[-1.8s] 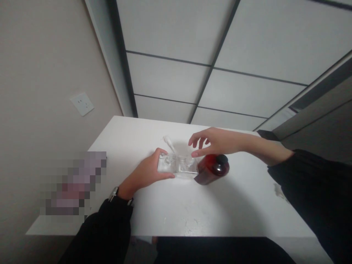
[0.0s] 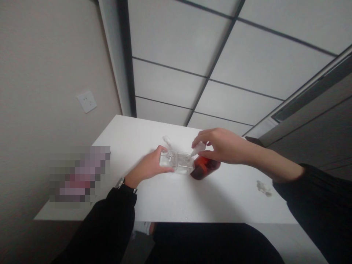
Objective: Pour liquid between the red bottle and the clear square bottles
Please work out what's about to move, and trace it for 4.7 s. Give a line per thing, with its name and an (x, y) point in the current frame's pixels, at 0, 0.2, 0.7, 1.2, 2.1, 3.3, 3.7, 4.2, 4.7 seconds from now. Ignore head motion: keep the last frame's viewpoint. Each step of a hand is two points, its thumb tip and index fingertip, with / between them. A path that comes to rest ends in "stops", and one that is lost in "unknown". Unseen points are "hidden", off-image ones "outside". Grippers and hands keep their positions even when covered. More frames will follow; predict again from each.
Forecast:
dark red round bottle: (205, 167) (205, 167) (205, 167) (205, 167) (205, 167) (216, 188) (213, 185) (206, 187) (205, 188)
black bottle cap: (216, 161) (216, 161) (216, 161) (216, 161) (216, 161) (216, 161) (210, 175) (207, 179) (172, 180)
clear plastic dropper: (197, 150) (197, 147) (198, 148) (204, 133) (184, 144) (185, 141) stops
crumpled white tissue: (264, 188) (264, 188) (264, 188) (264, 188) (264, 188) (264, 188) (264, 188) (264, 188) (240, 178)
left hand: (173, 170)/(167, 153) (174, 170)/(167, 153) (173, 170)/(167, 153) (172, 170)/(166, 154) (171, 172)/(165, 153) (234, 185)/(241, 175) (230, 182)/(231, 177) (223, 186)/(225, 181) (188, 189)/(174, 179)
right hand: (202, 150)/(194, 148) (202, 150)/(194, 148) (202, 149)/(193, 147) (205, 133)/(204, 131) (190, 144)/(182, 140) (216, 189)/(216, 171) (208, 194)/(212, 172) (198, 198)/(203, 171) (259, 189)/(251, 181)

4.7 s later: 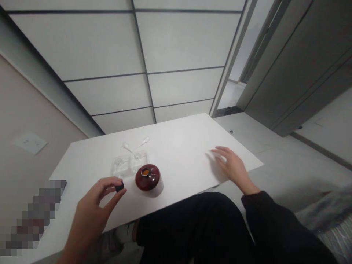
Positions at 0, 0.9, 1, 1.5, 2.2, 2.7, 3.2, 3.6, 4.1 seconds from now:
black bottle cap: (119, 186) (116, 194) stops
clear square glass bottle: (121, 166) (121, 166) (121, 166) (121, 166) (121, 166) (121, 166) (121, 166) (122, 170) (109, 182)
crumpled white tissue: (199, 154) (157, 155) (157, 161) (177, 143) (191, 144) (200, 130) stops
left hand: (125, 189)/(119, 186) (116, 197)/(115, 193) (115, 198)/(116, 191) (110, 200)/(110, 191) (152, 203)/(134, 178) (156, 185)/(142, 166) (122, 181)/(111, 158) (125, 179)/(119, 164) (110, 195)/(108, 170)
right hand: (213, 157)/(208, 153) (160, 159)/(156, 155) (162, 166)/(154, 164) (181, 147)/(177, 148) (188, 147)/(188, 145) (195, 131)/(197, 131) (164, 175)/(160, 149) (138, 194)/(150, 166) (137, 204)/(143, 170)

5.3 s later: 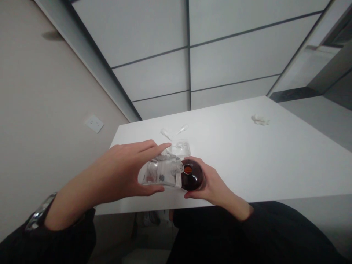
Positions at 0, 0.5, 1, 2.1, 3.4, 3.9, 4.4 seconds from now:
left hand: (157, 185)/(170, 148) (155, 180)/(171, 146) (154, 180)/(172, 149) (155, 179)/(171, 153) (154, 180)/(168, 155) (155, 180)/(170, 154) (157, 179)/(172, 149)

